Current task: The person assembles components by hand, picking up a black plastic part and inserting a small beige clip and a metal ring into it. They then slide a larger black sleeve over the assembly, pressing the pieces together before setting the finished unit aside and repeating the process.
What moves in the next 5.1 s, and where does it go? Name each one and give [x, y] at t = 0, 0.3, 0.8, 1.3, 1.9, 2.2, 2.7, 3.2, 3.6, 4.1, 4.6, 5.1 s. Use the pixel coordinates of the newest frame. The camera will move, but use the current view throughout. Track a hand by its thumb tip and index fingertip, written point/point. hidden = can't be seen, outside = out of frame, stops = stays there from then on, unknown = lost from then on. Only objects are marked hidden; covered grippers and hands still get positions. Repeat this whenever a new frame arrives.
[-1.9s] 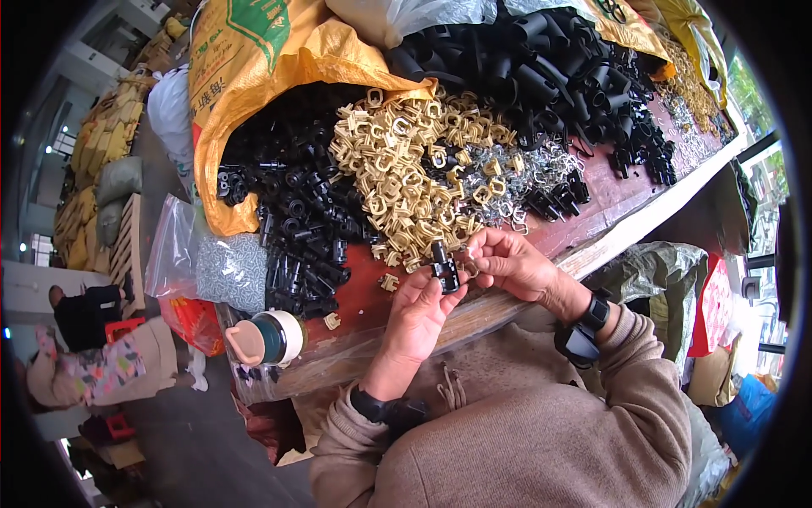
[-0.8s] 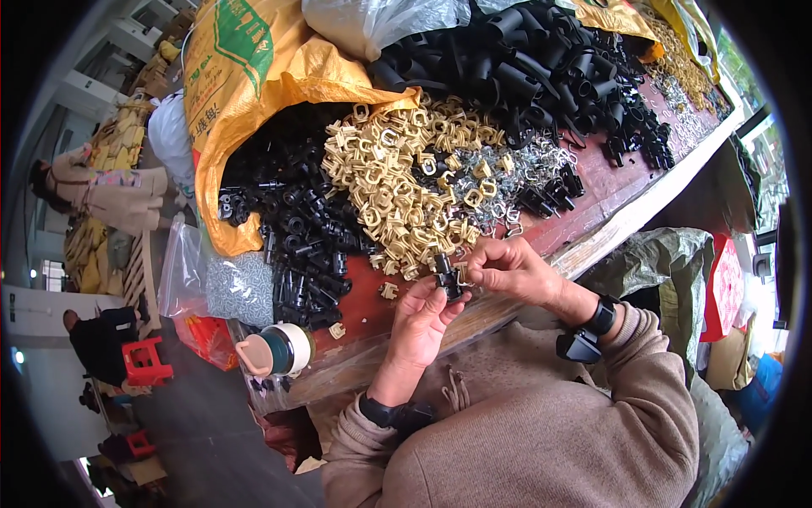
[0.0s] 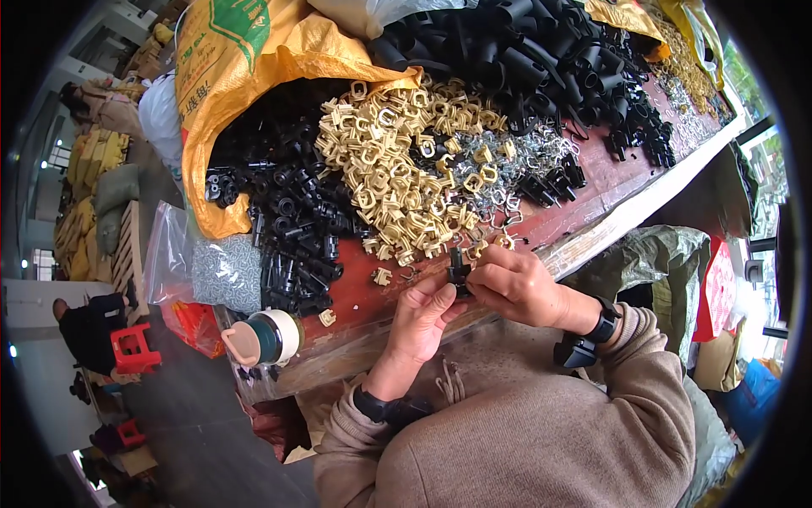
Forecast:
black plastic inner part: [458, 272] [459, 274] [432, 271] [445, 268] [460, 270] [460, 272] [418, 279] [418, 268] [419, 266] [426, 258] [441, 265] [453, 269]
small beige clip: hidden hidden hidden [485, 251] [468, 287] [467, 290] [418, 290] [421, 279] [420, 279] [431, 272] [440, 279] hidden
small dark insert: hidden hidden hidden hidden hidden hidden hidden hidden hidden [453, 232] [455, 286] hidden
left hand: [450, 288]/[458, 267] [452, 294]/[462, 276] [428, 283]/[434, 275] [436, 283]/[443, 274] [454, 288]/[459, 269] [453, 293]/[460, 276] [412, 288]/[426, 283] [414, 282]/[424, 275] [413, 280]/[422, 271] [424, 277]/[430, 264] [436, 282]/[442, 266] [444, 288]/[454, 271]
right hand: [477, 290]/[475, 282] [475, 302]/[474, 287] [482, 263]/[476, 249] [491, 255]/[488, 241] [475, 281]/[477, 280] [467, 281]/[474, 274] [496, 251]/[500, 245] [451, 169]/[453, 166] [450, 185]/[448, 173] [461, 233]/[444, 233] [463, 273]/[447, 271] [464, 291]/[459, 268]

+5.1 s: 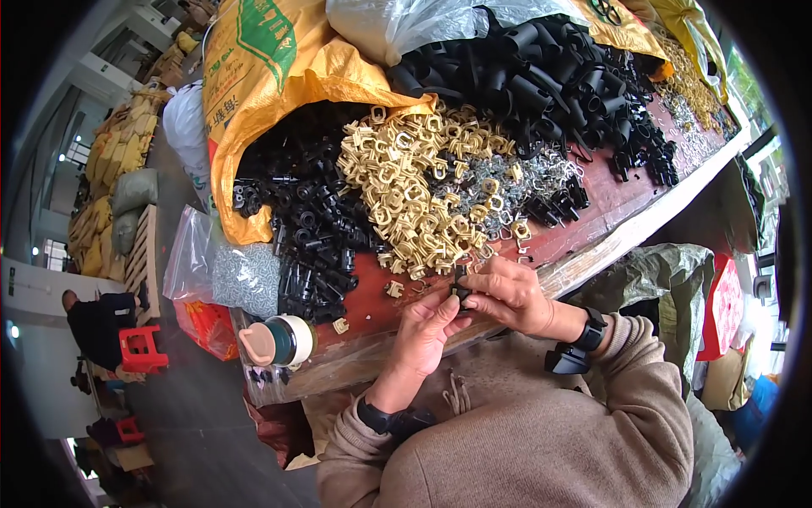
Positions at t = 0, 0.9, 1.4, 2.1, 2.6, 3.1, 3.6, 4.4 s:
black plastic inner part: [461, 283] [468, 282] [454, 279] [435, 289] [459, 308] hidden hidden [464, 319]
small beige clip: hidden hidden hidden [437, 290] [453, 305] hidden hidden hidden
large black sleeve: hidden hidden [566, 126] [544, 224] [482, 305] [472, 315] [481, 316] [491, 323]
left hand: [452, 300]/[462, 286] [456, 292]/[462, 272] [439, 283]/[448, 269] [432, 286]/[435, 273] [454, 308]/[455, 296] [457, 306]/[461, 294] [466, 309]/[469, 299] [474, 329]/[470, 284]
right hand: [470, 304]/[466, 282] [554, 149]/[556, 127] [562, 138]/[566, 126] [556, 188]/[525, 197] [479, 326]/[460, 281] [478, 330]/[458, 288] [476, 357]/[464, 289] [510, 359]/[457, 309]

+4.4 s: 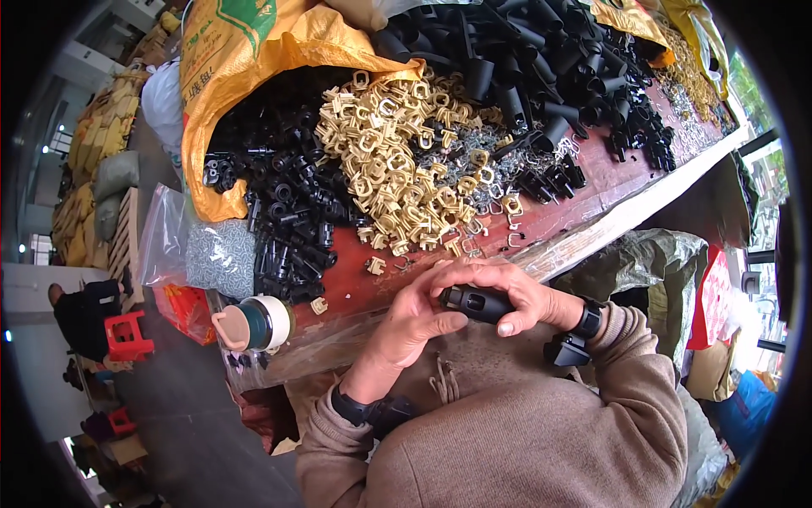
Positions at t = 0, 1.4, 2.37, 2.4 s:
black plastic inner part: hidden [348, 263] [395, 271] [392, 277]
left hand: [462, 310]/[457, 260] [351, 272]/[344, 263] [393, 287]/[395, 266] [397, 289]/[396, 269]
right hand: [502, 344]/[444, 287] [461, 276]/[459, 271] [420, 284]/[412, 272] [419, 285]/[411, 273]

